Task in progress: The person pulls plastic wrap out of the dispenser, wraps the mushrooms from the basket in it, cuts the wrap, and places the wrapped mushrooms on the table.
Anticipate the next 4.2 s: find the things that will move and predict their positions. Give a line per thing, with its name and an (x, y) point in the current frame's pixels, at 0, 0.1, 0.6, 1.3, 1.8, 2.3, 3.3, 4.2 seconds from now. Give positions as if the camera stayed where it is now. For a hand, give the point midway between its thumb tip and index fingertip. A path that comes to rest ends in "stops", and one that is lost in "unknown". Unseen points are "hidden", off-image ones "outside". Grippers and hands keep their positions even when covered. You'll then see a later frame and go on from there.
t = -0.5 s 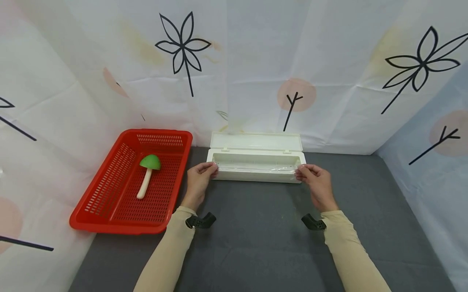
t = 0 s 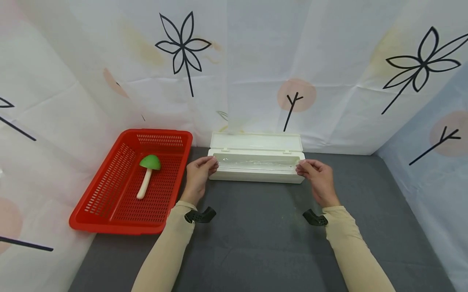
clear plastic wrap: (257, 164) (257, 163) (258, 160) (258, 158) (259, 157) (259, 155) (260, 152) (260, 148)
left hand: (214, 158) (214, 157) (213, 152) (213, 149) (212, 148) (213, 145) (211, 142) (210, 140)
right hand: (300, 163) (300, 161) (302, 157) (305, 154) (307, 152) (310, 150) (313, 146) (317, 144)

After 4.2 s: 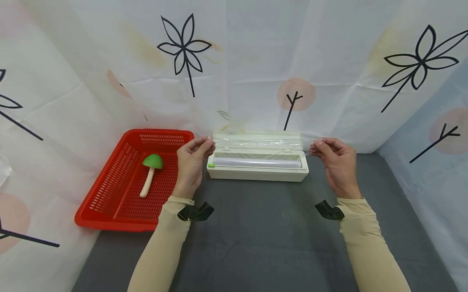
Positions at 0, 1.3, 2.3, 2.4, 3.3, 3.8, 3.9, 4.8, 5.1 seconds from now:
clear plastic wrap: (260, 147) (259, 144) (260, 149) (261, 149) (261, 153) (261, 153) (261, 153) (262, 174) (262, 185)
left hand: (211, 139) (208, 134) (208, 141) (208, 142) (206, 146) (204, 146) (205, 145) (204, 171) (205, 187)
right hand: (315, 142) (315, 137) (318, 146) (319, 146) (323, 151) (324, 153) (324, 153) (328, 179) (323, 192)

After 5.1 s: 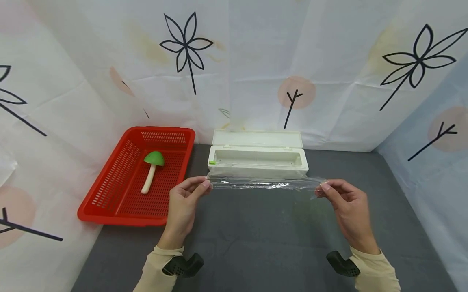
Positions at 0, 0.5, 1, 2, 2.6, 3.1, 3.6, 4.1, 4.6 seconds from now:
clear plastic wrap: (263, 181) (261, 189) (260, 193) (257, 197) (258, 201) (257, 203) (257, 203) (257, 204) (257, 208)
left hand: (207, 182) (209, 195) (214, 202) (215, 216) (215, 223) (213, 213) (216, 186) (218, 188) (218, 192)
right hand: (322, 187) (311, 200) (304, 208) (297, 224) (298, 233) (301, 227) (299, 191) (298, 191) (299, 196)

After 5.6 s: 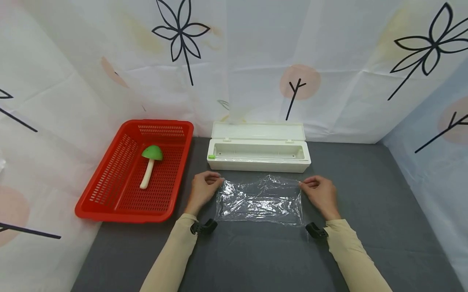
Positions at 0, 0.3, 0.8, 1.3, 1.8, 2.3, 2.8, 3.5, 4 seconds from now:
left hand: (221, 178) (224, 177) (218, 179) (195, 168) (171, 157) (157, 153) (146, 158) (142, 158) (148, 161)
right hand: (303, 183) (299, 182) (293, 184) (292, 189) (294, 202) (296, 206) stops

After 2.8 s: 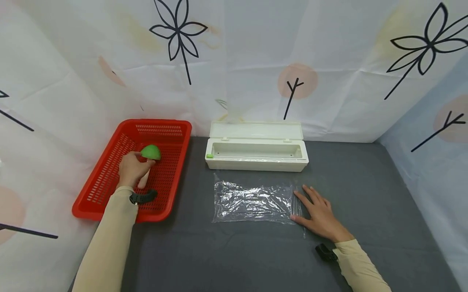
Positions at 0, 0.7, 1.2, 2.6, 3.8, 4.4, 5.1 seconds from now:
green-capped toy mushroom: (148, 164) (146, 163) (149, 164) (148, 164) (151, 159) (152, 152) (183, 147)
left hand: (144, 157) (140, 158) (146, 161) (146, 167) (145, 163) (147, 156) (178, 152)

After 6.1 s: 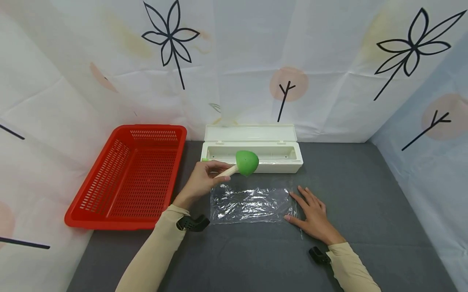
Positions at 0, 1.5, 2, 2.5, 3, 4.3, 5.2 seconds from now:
clear plastic wrap: (252, 204) (252, 204) (252, 204) (252, 204) (253, 198) (253, 185) (255, 180)
green-capped toy mushroom: (236, 168) (256, 187) (253, 187) (253, 187) (253, 187) (254, 186) (253, 183)
left hand: (229, 174) (243, 190) (223, 196) (216, 220) (214, 218) (211, 190) (210, 184)

